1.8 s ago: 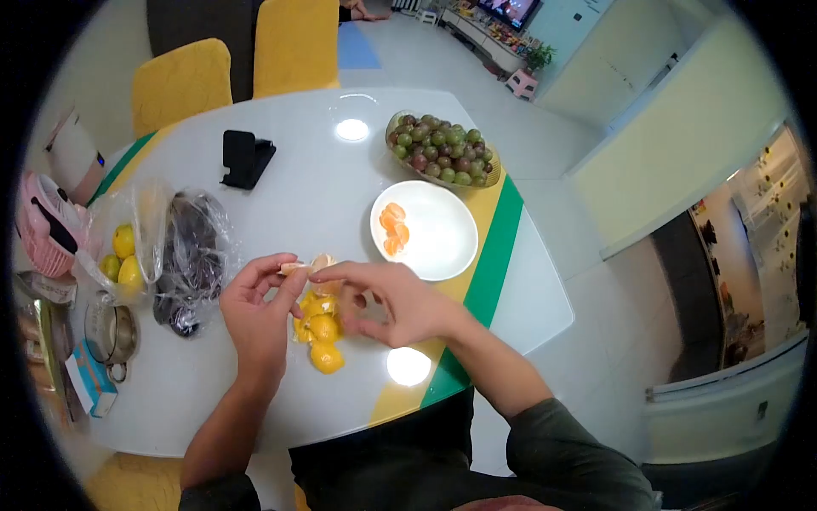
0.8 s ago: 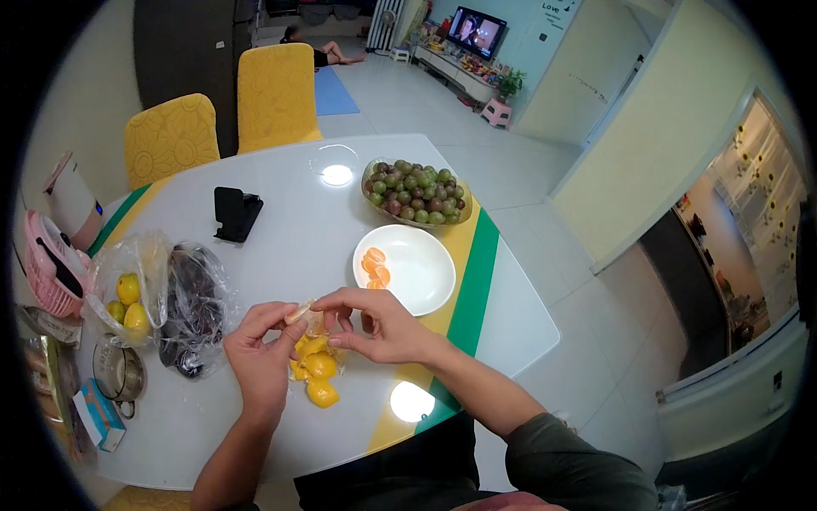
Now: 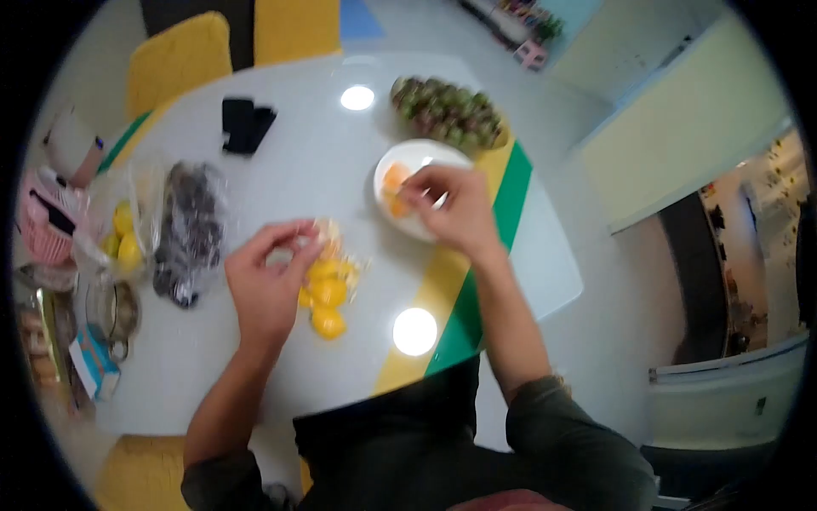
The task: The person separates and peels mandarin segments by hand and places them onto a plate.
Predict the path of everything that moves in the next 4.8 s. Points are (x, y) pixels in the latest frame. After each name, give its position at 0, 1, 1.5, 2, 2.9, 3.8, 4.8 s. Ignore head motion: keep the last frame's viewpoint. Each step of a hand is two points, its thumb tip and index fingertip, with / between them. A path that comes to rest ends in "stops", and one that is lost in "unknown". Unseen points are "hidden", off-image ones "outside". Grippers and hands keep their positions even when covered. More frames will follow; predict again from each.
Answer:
peeled mandarin: (327, 238) (327, 238) (333, 231) (321, 235) (319, 237) (287, 262) (292, 267)
mandarin segment: hidden hidden hidden hidden (358, 200) (325, 236) (336, 250)
left hand: (314, 247)/(309, 224) (333, 287)/(315, 235) (308, 254)/(292, 219) (331, 251)/(318, 218) (327, 246)/(322, 213) (325, 248)/(318, 237) (334, 253)/(330, 246)
right hand: (406, 196)/(408, 194) (363, 243)/(340, 226) (350, 244)/(337, 229) (336, 240)/(331, 224) (365, 199)/(350, 210) (343, 239)/(343, 233) (349, 237)/(354, 234)

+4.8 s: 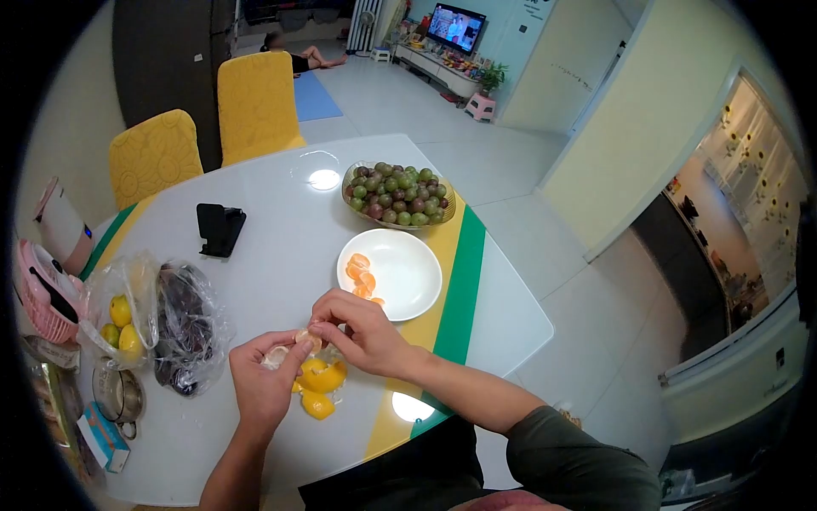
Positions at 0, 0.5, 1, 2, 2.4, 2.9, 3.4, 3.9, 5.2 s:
peeled mandarin: (274, 358) (274, 358) (277, 361) (270, 357) (270, 357) (270, 355) (267, 356) (258, 349) (276, 353)
mandarin segment: (309, 341) (307, 341) (311, 344) (299, 335) (302, 335) (300, 329) (306, 337) (287, 334) (307, 338)
left hand: (307, 344)/(304, 338) (305, 345)/(302, 339) (309, 348)/(304, 342) (301, 342)/(297, 333) (301, 342)/(296, 333) (300, 337)/(296, 325) (296, 337)/(293, 328) (282, 329)/(284, 325) (302, 339)/(300, 332)
right hand: (318, 329)/(321, 326) (315, 327)/(314, 325) (316, 333)/(318, 328) (313, 338)/(301, 325) (320, 328)/(317, 324) (315, 339)/(301, 320) (319, 327)/(311, 322) (315, 338)/(300, 321) (321, 327)/(319, 327)

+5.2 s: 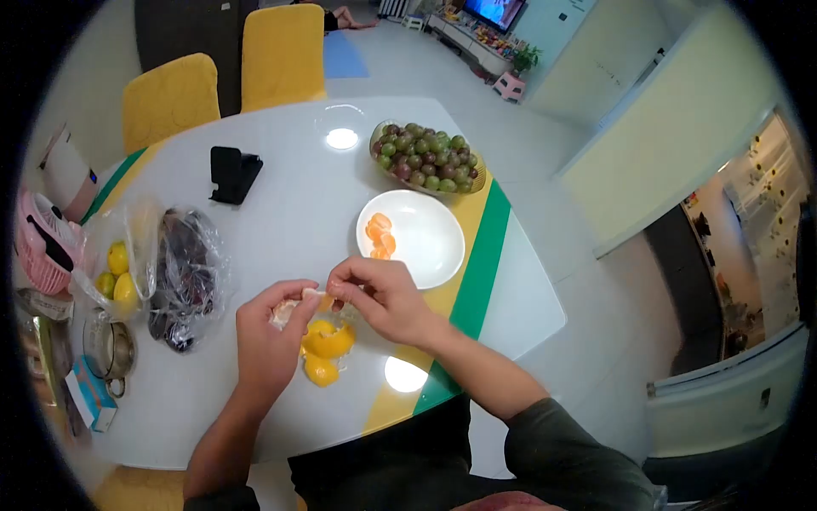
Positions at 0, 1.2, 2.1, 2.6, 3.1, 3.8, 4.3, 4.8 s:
peeled mandarin: (283, 313) (276, 308) (270, 307) (271, 307) (296, 300) (310, 287) (310, 288) (316, 281)
mandarin segment: (322, 299) (295, 300) (392, 229) (394, 261) (389, 269) (378, 285) stops
left hand: (314, 300)/(313, 292) (307, 293)/(306, 290) (299, 289)/(304, 292) (300, 287)/(304, 291) (299, 304)/(306, 261) (314, 299)/(306, 270) (314, 301)/(308, 275) (312, 294)/(310, 272)
right hand: (336, 289)/(334, 287) (333, 298)/(323, 278) (410, 219)/(405, 225) (399, 257)/(405, 253) (353, 298)/(338, 281) (327, 298)/(320, 281) (333, 285)/(321, 281) (334, 279)/(325, 276)

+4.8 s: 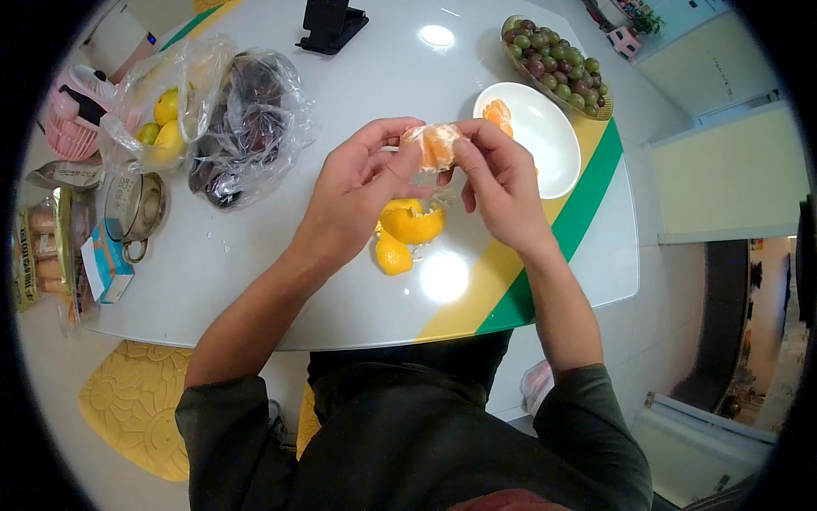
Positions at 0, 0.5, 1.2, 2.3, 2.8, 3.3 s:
peeled mandarin: (428, 146) (408, 155) (375, 166) (370, 172) stops
left hand: (423, 159)/(421, 134) (423, 164)/(423, 141) (418, 158)/(421, 144) (418, 165)/(418, 155) (428, 183)/(425, 163) (427, 182)/(420, 158)
right hand: (453, 149)/(438, 144) (436, 161)/(427, 158) (441, 167)/(429, 164) (441, 168)/(433, 153) (453, 157)/(453, 154) (444, 168)/(444, 161)

